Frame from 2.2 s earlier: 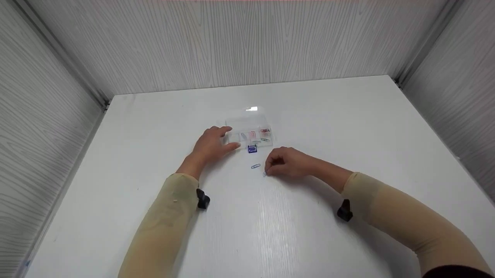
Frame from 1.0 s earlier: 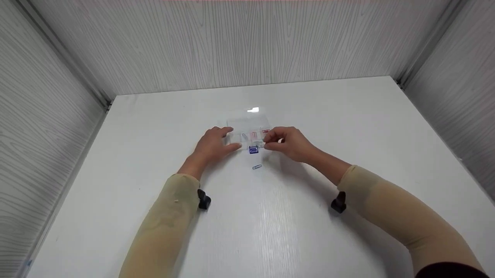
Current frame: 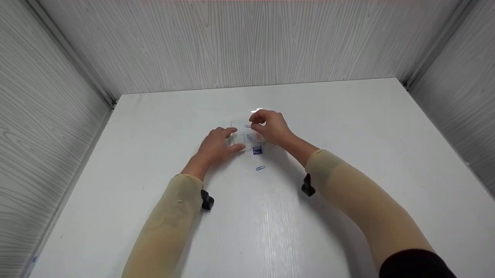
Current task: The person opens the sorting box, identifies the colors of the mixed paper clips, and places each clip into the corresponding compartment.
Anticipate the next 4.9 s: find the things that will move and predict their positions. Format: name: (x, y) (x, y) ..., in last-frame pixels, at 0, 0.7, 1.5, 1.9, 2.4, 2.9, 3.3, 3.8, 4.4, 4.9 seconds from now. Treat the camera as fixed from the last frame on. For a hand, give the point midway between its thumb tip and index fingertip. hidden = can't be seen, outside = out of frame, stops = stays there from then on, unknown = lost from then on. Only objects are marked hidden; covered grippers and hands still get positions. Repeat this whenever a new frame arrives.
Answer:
blue paper clip: (260, 168) (260, 168) (260, 168) (260, 168) (260, 168) (261, 167) (261, 167) (261, 172) (258, 150) (251, 131)
right hand: (248, 121) (249, 121) (260, 150) (259, 161) (258, 164) (258, 166) (258, 167) (260, 169) (258, 149) (251, 125)

